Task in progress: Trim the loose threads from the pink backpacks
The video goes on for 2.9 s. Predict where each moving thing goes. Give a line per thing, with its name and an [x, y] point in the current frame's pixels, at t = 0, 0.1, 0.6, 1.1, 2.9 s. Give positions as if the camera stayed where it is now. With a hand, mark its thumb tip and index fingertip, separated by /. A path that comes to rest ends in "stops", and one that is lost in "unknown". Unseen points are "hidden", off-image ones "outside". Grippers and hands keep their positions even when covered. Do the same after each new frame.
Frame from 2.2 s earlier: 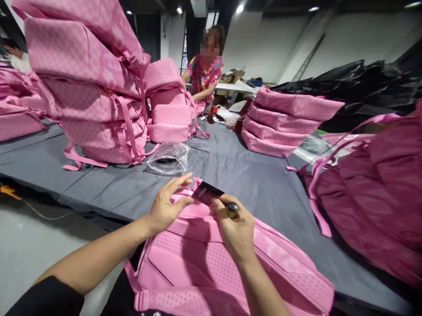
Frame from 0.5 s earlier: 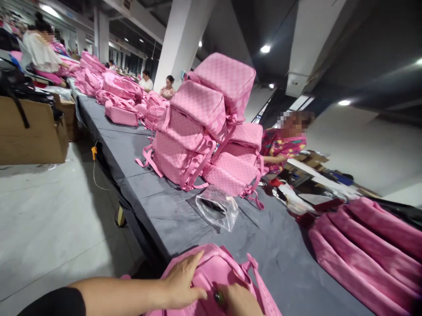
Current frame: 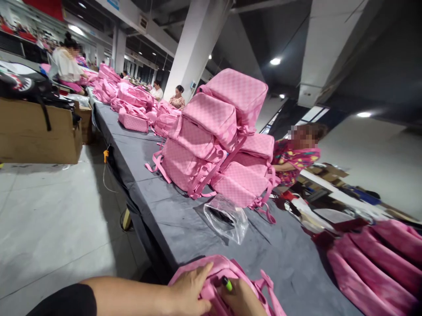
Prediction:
pink shark-print backpack: [218, 290] [216, 291] [214, 300] [217, 301] [221, 311]
green and black trimming tool: [227, 284] [222, 276] [218, 291] [219, 304] hidden
right hand: [221, 285]/[218, 295] [223, 283]/[218, 291] [219, 293]/[212, 292] [218, 301]/[216, 298] outside

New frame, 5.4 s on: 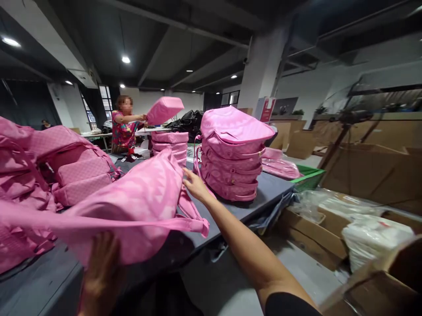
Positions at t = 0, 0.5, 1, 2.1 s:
pink shark-print backpack: [129, 211] [160, 210] stops

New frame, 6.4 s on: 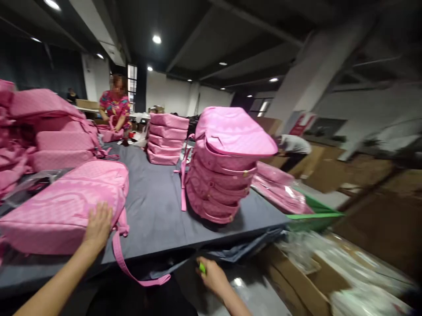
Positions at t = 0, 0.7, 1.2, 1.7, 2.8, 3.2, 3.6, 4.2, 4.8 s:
pink shark-print backpack: [69, 206] [81, 193] stops
pink shark-print backpack: [234, 136] [245, 130] [195, 220] [154, 251] [150, 266] [151, 275] [153, 274] [145, 257] [140, 257]
green and black trimming tool: [202, 267] [242, 125] hidden hidden [187, 259] [193, 255] [191, 254] [207, 246] [197, 243]
left hand: [110, 222]/[114, 209] [126, 242]/[128, 229] [148, 218]/[152, 218] [137, 227]/[129, 205] [96, 257]/[75, 249] [179, 238]/[172, 228] [163, 207]/[154, 202] [171, 245]/[170, 232] [172, 242]/[170, 241]
right hand: [205, 268]/[199, 259] [241, 127]/[242, 128] unknown

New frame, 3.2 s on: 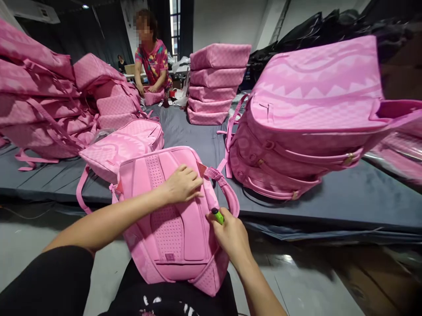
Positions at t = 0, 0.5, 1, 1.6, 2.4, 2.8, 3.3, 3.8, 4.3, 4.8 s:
pink shark-print backpack: [171, 219] [175, 219] [168, 205] [163, 204] [166, 207] [167, 218] [163, 230] [181, 232] stops
green and black trimming tool: [218, 216] [217, 214] [234, 212] [223, 206] [222, 204] [216, 206] [215, 221] [185, 203] [183, 226] [184, 222]
left hand: [202, 197]/[195, 186] [187, 165]/[179, 160] [195, 202]/[194, 190] [194, 199]/[193, 198] [195, 198]/[193, 197] [190, 192]/[190, 191] [187, 199]/[171, 191] [160, 190]/[162, 188] [167, 194]/[170, 163] [166, 197]/[172, 168]
right hand: [210, 215]/[214, 220] [211, 211]/[213, 213] [235, 200]/[221, 202] [204, 196]/[206, 203] [204, 194]/[207, 204] [202, 199]/[203, 206] [194, 199]/[195, 180] [172, 194]/[168, 186] [171, 213]/[167, 204] [175, 214]/[166, 204]

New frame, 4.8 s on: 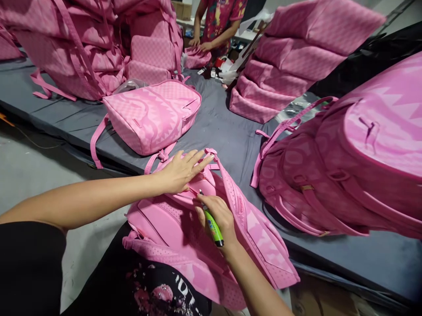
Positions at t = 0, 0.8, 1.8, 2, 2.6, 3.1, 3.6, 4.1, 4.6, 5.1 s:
pink shark-print backpack: [204, 233] [204, 229] [209, 225] [206, 226] [205, 221] [206, 221] [209, 226] [212, 227] stops
green and black trimming tool: [212, 224] [200, 208] [220, 196] [212, 190] [208, 191] [207, 193] [202, 193] [195, 192] [191, 189] [194, 191]
left hand: [190, 185]/[212, 157] [193, 179]/[211, 154] [195, 178]/[214, 153] [196, 178]/[213, 153] [199, 180]/[215, 152] [196, 177]/[215, 152] [179, 183]/[202, 153] [177, 175]/[201, 155] [177, 176]/[201, 154] [169, 172]/[193, 150]
right hand: [199, 209]/[196, 196] [192, 199]/[189, 184] [207, 190]/[209, 186] [200, 191]/[199, 186] [199, 190]/[196, 186] [198, 190]/[196, 186] [193, 189]/[191, 185] [187, 188]/[186, 183] [183, 186]/[182, 181] [186, 187]/[185, 182]

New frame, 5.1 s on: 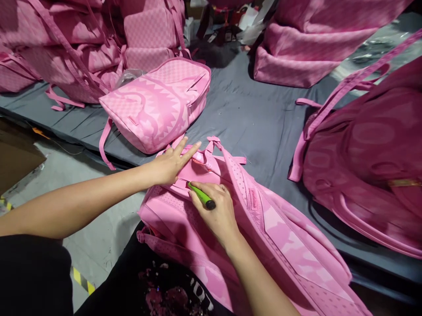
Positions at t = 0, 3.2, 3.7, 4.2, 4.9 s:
pink shark-print backpack: [234, 237] [194, 160] [201, 173] [216, 197] [216, 197]
green and black trimming tool: [202, 196] hidden hidden [316, 191] hidden
clear plastic bag of black tags: [131, 76] [114, 64] outside [182, 65] [257, 129]
left hand: [173, 173]/[199, 144] [95, 34]/[101, 39] outside unknown

